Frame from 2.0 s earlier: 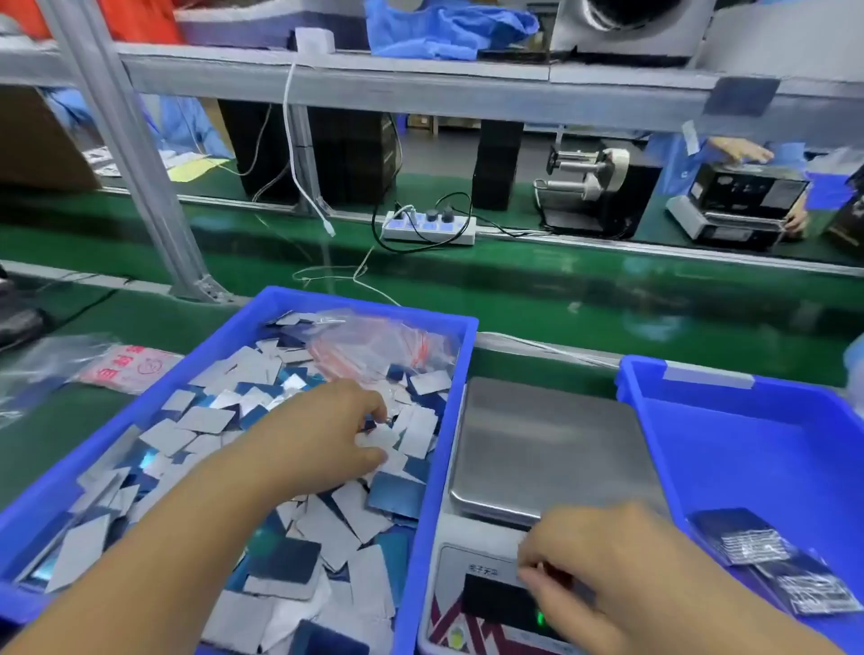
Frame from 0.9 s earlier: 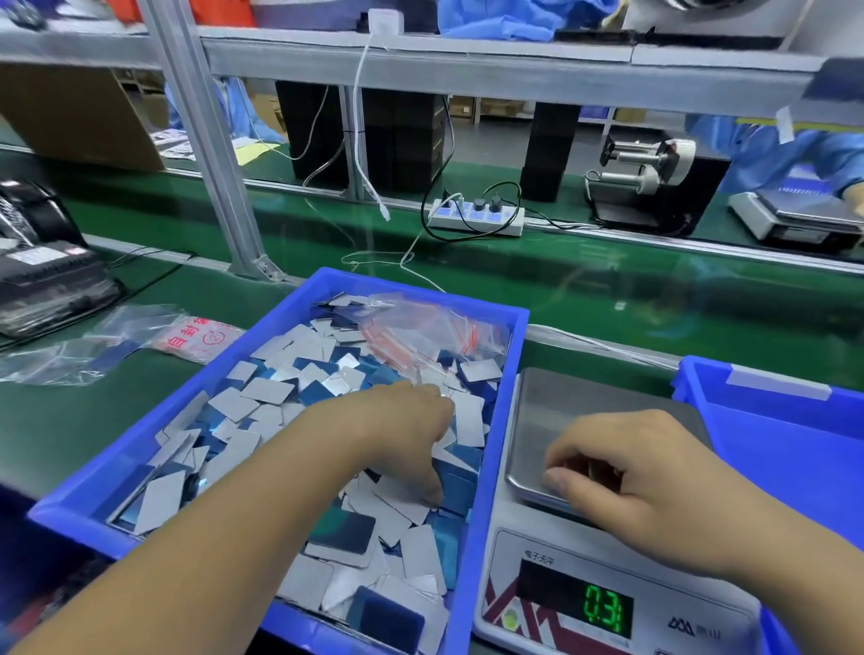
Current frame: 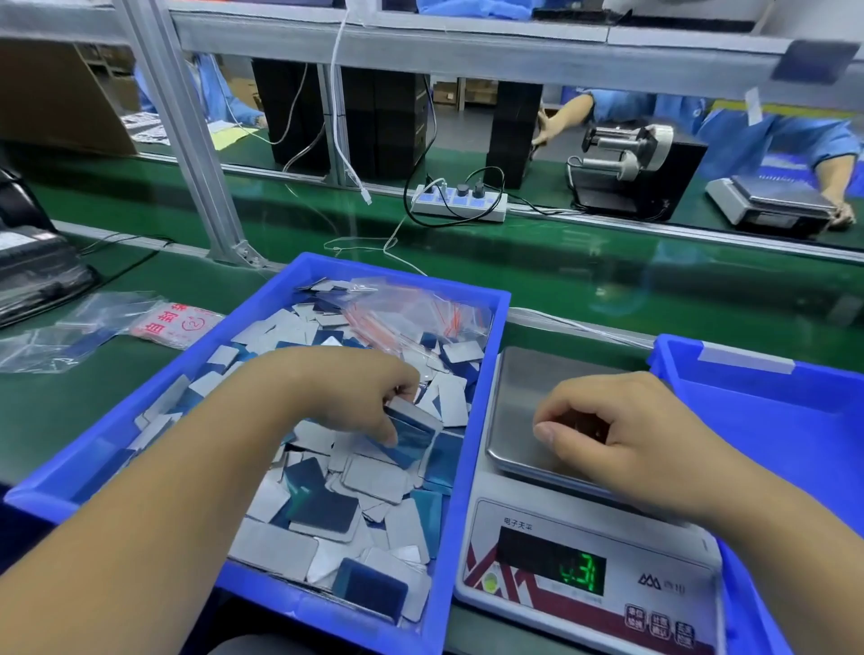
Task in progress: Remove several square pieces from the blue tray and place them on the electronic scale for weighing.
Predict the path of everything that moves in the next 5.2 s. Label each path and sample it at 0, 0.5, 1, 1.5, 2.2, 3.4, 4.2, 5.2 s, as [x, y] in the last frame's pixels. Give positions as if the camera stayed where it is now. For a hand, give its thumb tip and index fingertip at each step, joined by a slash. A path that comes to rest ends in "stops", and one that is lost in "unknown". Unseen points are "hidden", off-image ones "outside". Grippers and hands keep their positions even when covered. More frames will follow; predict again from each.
stack of blue square pieces: [412, 427] [476, 352] [599, 412] [587, 423] [595, 433] stops
thin stack of square pieces: hidden hidden hidden hidden hidden hidden [416, 473] [601, 403]
left hand: [396, 437]/[391, 409] [466, 374]/[469, 350] [598, 417]/[596, 374] [563, 387]/[566, 374] [599, 437]/[583, 381] [416, 457]/[415, 438] [408, 496]/[412, 463] [619, 384]/[602, 345]
right hand: [541, 431]/[544, 446] [581, 371]/[587, 393] [603, 414]/[591, 374] [590, 423]/[583, 390] [583, 443]/[599, 406] [624, 416]/[624, 394] [620, 417]/[623, 401] [618, 382]/[611, 371]

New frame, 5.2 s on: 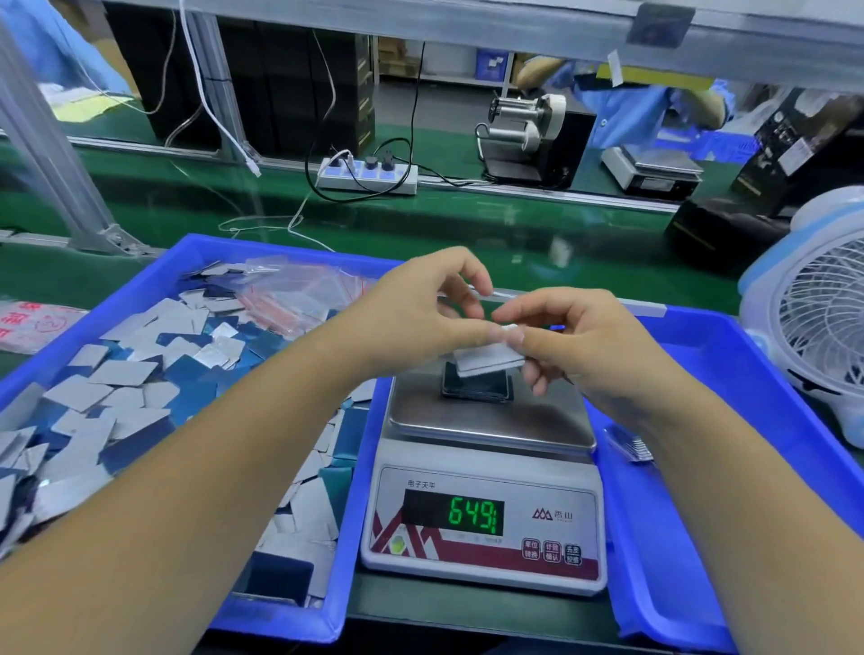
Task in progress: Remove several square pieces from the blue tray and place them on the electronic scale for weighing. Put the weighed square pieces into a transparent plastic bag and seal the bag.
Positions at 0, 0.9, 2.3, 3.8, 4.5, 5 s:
stack of blue square pieces: [477, 384] [477, 384] [477, 384] [482, 368] [489, 358] [460, 352]
thin stack of square pieces: [489, 357] [473, 359] [476, 375] hidden hidden hidden
left hand: [504, 337]/[487, 301] [474, 376]/[482, 351] [418, 334]/[423, 342] [467, 389]/[477, 361] [473, 403]/[463, 321] [308, 291]/[322, 293]
right hand: [505, 335]/[496, 325] [510, 357]/[498, 357] [501, 366]/[499, 349] [482, 399]/[485, 367] [478, 371]/[469, 364] [463, 376]/[464, 364]

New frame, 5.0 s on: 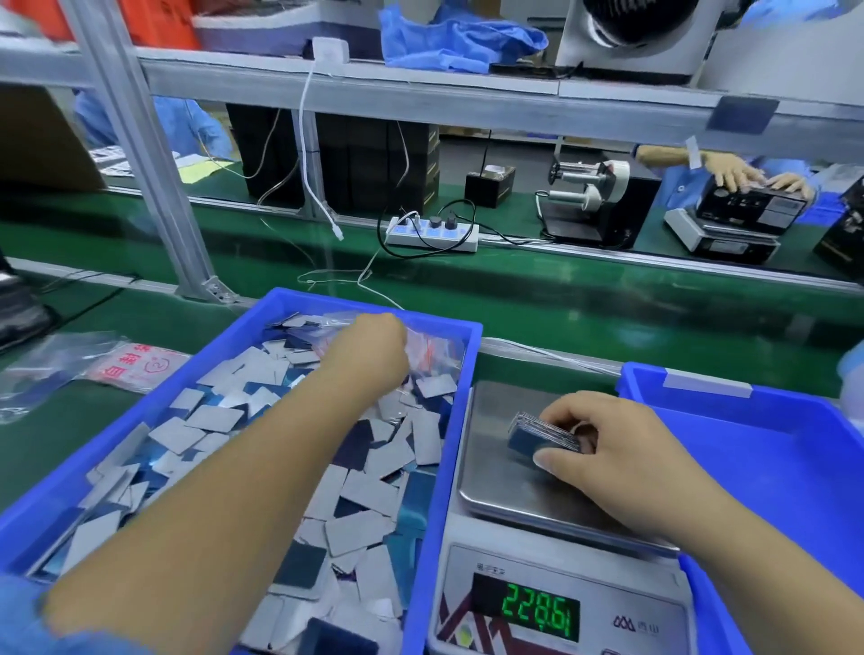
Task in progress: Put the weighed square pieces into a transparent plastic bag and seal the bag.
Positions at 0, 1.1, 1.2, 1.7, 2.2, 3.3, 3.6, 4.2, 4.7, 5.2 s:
stack of blue square pieces: [543, 438] [584, 394] [583, 389] [573, 409] [582, 406] [576, 416] [572, 447] [564, 408] [566, 400] [574, 391]
small transparent zip bag: hidden [546, 375] [549, 372] [536, 381] [531, 366] [492, 367] [494, 360] [491, 351] [487, 364] [521, 365]
left hand: [381, 351]/[392, 352] [533, 368]/[542, 374] [542, 366]/[547, 376] [511, 369]/[521, 373] [511, 373]/[508, 377] [531, 385]/[507, 406] [527, 401]/[526, 401] [535, 367]/[538, 387] [529, 357]/[548, 375] [556, 397]/[560, 392]
right hand: [536, 454]/[538, 443] [575, 411]/[555, 388] [575, 405]/[561, 386] [580, 424]/[564, 395] [579, 426]/[568, 403] [563, 441]/[571, 417] [562, 460]/[555, 442] [558, 432]/[551, 404] [558, 422]/[564, 385] [548, 417]/[567, 388]

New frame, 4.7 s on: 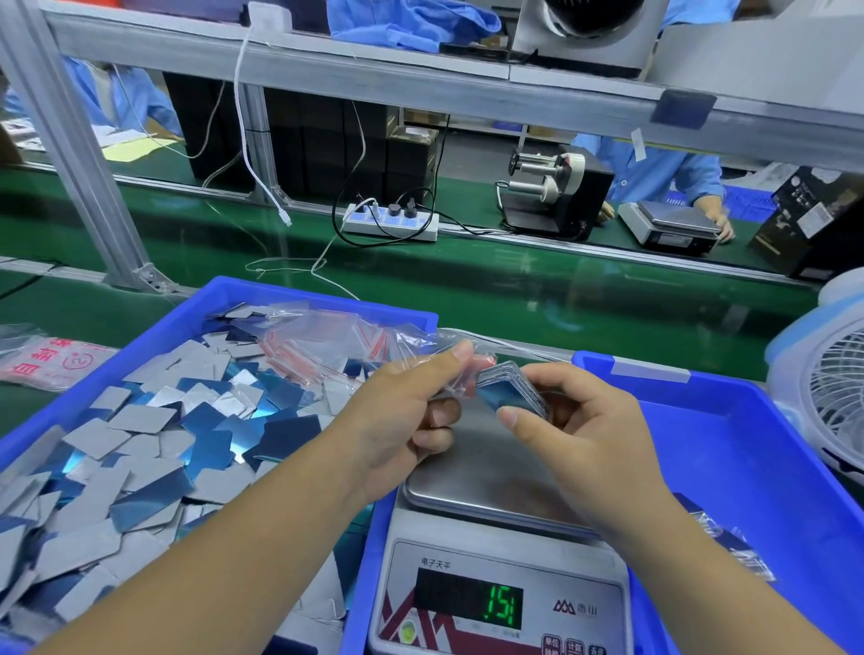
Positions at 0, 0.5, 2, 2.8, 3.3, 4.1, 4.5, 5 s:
stack of blue square pieces: [509, 390] [517, 381] [492, 407] [502, 433] [512, 435] [495, 445] stops
small transparent zip bag: [432, 355] [465, 356] [490, 399] [502, 423] [511, 424] [495, 435] stops
left hand: [473, 347]/[494, 366] [499, 387]/[505, 382] [511, 405]/[524, 359] [492, 392]/[487, 391] [493, 401]/[493, 397] [497, 402]/[494, 405] [503, 408]/[500, 411] [473, 407]/[474, 410]
right hand: [501, 413]/[506, 375] [492, 408]/[510, 378] [519, 390]/[527, 389] [525, 395]/[553, 376] [531, 391]/[557, 388] [505, 410]/[527, 397] [505, 415]/[536, 406] [514, 413]/[561, 411]

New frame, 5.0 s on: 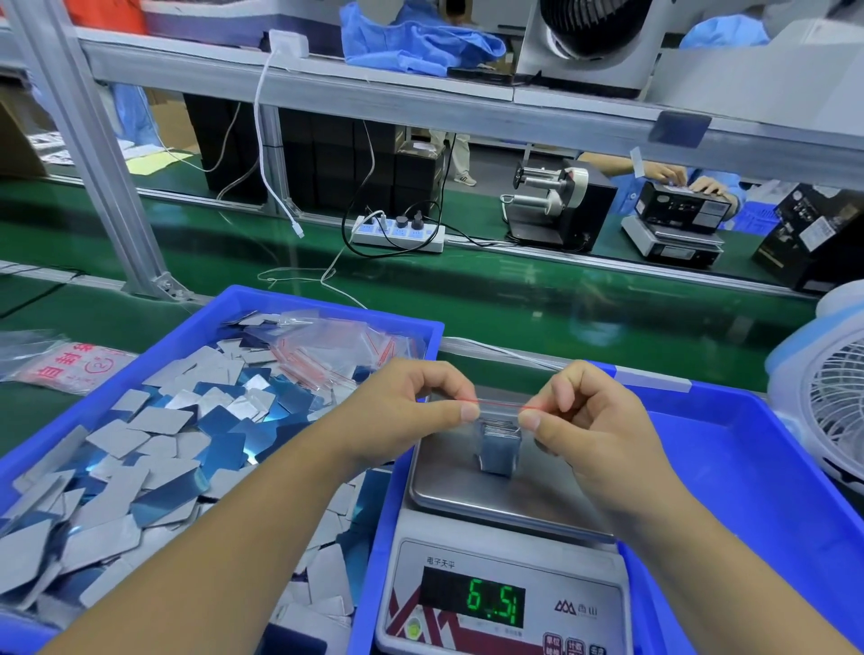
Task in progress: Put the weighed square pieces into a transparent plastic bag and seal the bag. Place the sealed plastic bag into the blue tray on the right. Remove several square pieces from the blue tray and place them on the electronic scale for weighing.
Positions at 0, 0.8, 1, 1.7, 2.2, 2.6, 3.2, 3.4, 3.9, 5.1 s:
stack of blue square pieces: [498, 448] [566, 452] [673, 458] [656, 465] [646, 469] stops
small transparent zip bag: [498, 436] [563, 439] [668, 441] [657, 455] [650, 463] stops
handful of blue and white square pieces: hidden hidden hidden hidden hidden hidden [327, 498] [326, 498] [296, 490] [391, 360]
left hand: [478, 411]/[478, 414] [533, 390]/[542, 392] [551, 391]/[563, 398] [491, 382]/[502, 387] [272, 331]/[281, 335] [272, 328]/[282, 331] [280, 332]/[292, 332] [282, 333]/[294, 332] [286, 335]/[298, 336] [333, 389]/[339, 362]
right hand: [517, 417]/[561, 415] [571, 402]/[591, 400] [684, 413]/[695, 401] [587, 418]/[574, 426] [381, 440]/[377, 442] [274, 485]/[317, 454] [253, 508]/[300, 448] [252, 505]/[297, 444] [278, 501]/[292, 459] [372, 351]/[395, 337]

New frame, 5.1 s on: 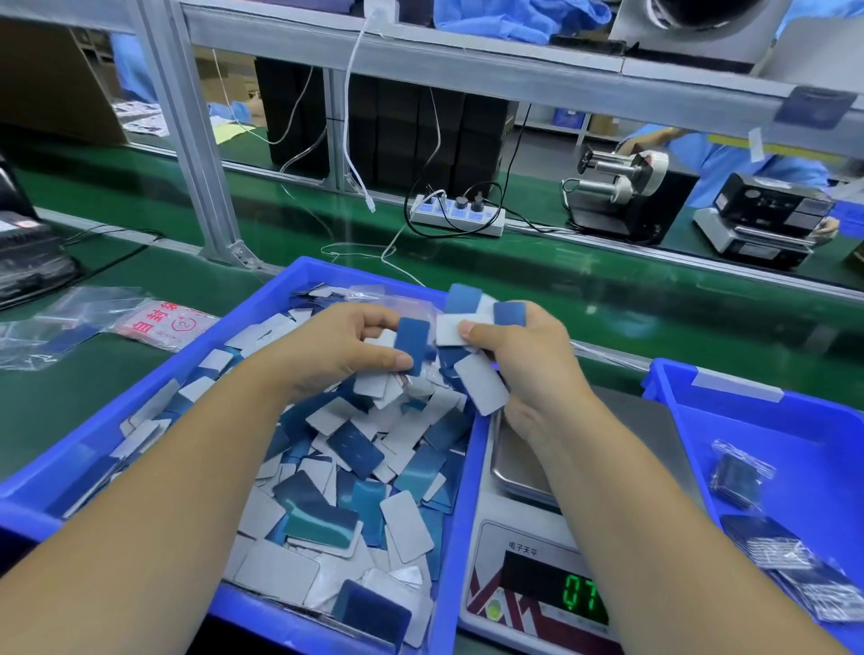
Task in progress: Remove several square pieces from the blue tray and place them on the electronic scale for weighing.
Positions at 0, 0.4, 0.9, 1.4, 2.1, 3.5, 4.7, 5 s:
handful of blue and white square pieces: [475, 340] [507, 354] [600, 432] [601, 432] [622, 449] stops
small bunch of blue and white square pieces: [397, 355] [391, 374] hidden hidden hidden hidden hidden hidden
single blue square piece: hidden hidden hidden hidden hidden [450, 427] [605, 398] [603, 408]
left hand: [415, 365]/[419, 339] [387, 371]/[414, 340] [546, 389]/[573, 355] [557, 391]/[576, 366] [512, 354]/[534, 363] [438, 457]/[441, 412] [604, 419]/[596, 397] [532, 362]/[538, 357]
right hand: [456, 330]/[479, 317] [485, 340]/[503, 321] [571, 427]/[580, 386] [578, 406]/[574, 389] [637, 386]/[639, 395] [634, 410]/[633, 418] [641, 406]/[637, 413] [640, 406]/[637, 413]

